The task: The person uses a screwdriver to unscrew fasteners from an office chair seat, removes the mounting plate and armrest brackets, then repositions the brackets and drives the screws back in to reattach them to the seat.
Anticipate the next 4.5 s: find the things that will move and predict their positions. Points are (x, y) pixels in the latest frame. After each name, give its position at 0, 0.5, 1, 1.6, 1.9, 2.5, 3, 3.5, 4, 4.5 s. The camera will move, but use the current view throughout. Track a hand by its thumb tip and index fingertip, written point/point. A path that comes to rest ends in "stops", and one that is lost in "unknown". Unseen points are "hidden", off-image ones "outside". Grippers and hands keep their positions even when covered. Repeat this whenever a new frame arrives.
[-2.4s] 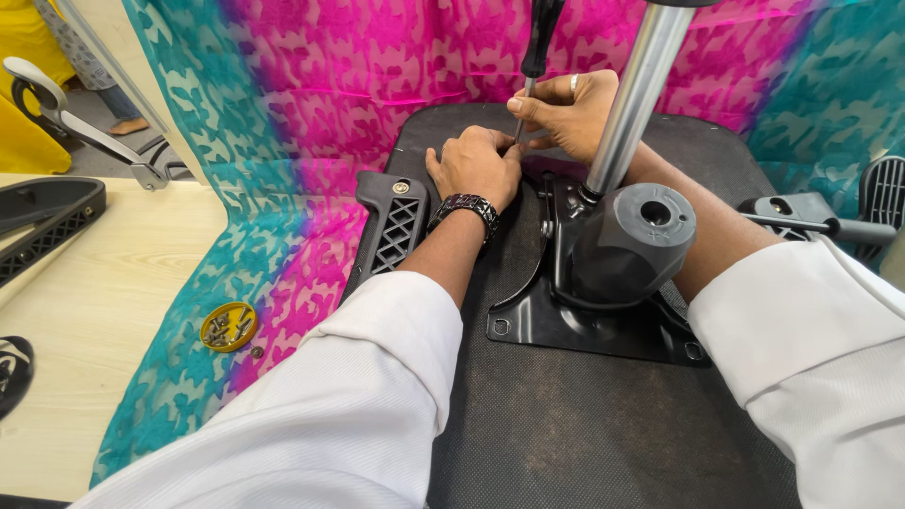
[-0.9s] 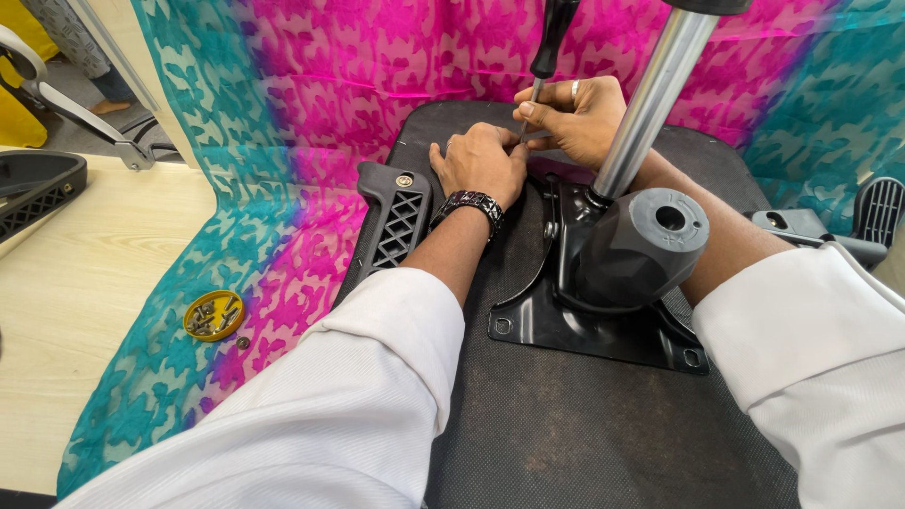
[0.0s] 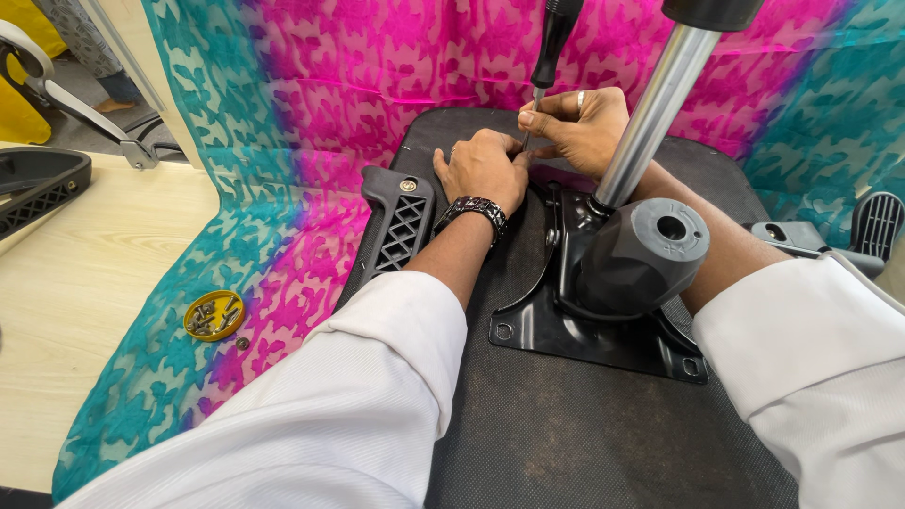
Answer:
left hand: (526, 155)/(522, 155) (528, 151)/(523, 158) (529, 152)/(524, 158) (530, 152)/(525, 159) (528, 162)/(521, 161) (526, 168)/(502, 164) (536, 169)/(507, 175) (535, 165)/(507, 172) (537, 171)/(508, 179) (537, 170)/(510, 183)

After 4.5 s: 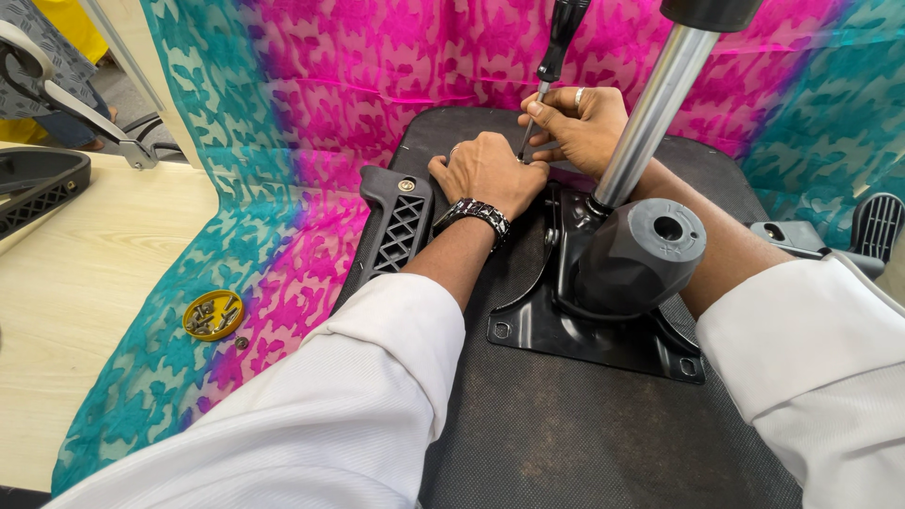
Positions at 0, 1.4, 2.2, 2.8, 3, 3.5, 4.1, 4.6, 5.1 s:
left hand: (536, 168)/(509, 182) (525, 156)/(521, 155) (526, 159)/(522, 157) (529, 158)/(518, 157) (531, 160)/(518, 155) (533, 165)/(517, 162) stops

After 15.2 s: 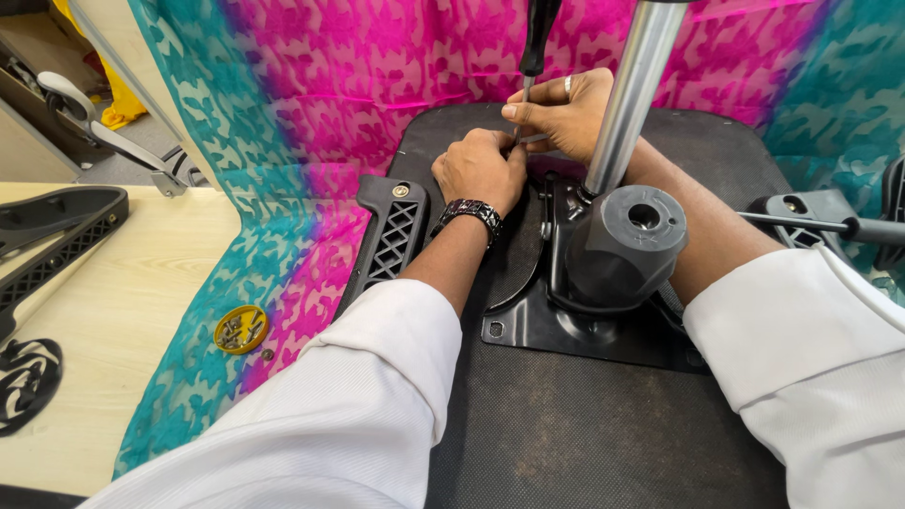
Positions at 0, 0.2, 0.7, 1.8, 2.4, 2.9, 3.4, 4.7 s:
right hand: (510, 108)/(518, 105) (510, 107)/(516, 107) (511, 109)/(510, 103) (516, 97)/(520, 96) (516, 97)/(520, 94) (520, 102)/(524, 88) (516, 107)/(524, 99) (516, 103)/(520, 101)

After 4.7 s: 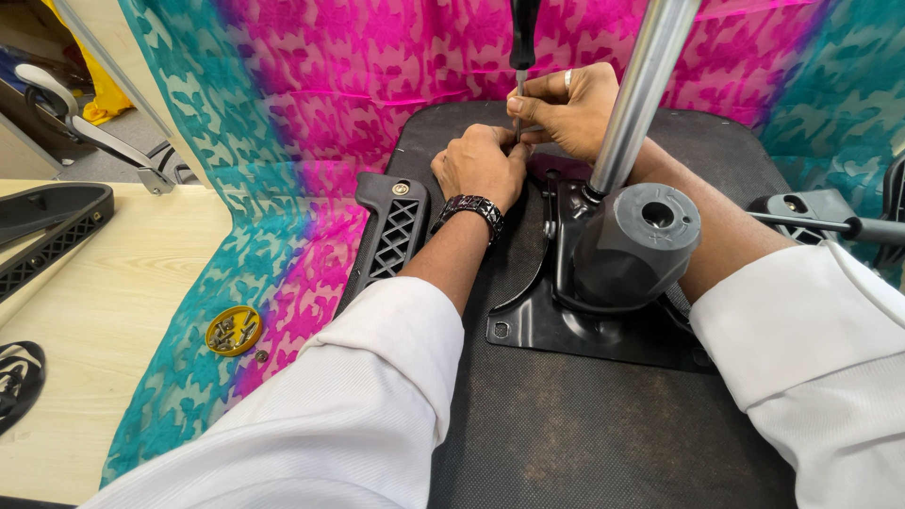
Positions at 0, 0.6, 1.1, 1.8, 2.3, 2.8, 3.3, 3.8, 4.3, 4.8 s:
black-handled screwdriver: (522, 59) (514, 63) (531, 61) (525, 60) (530, 56) (528, 62) (530, 54) (535, 59) (544, 53) (537, 55)

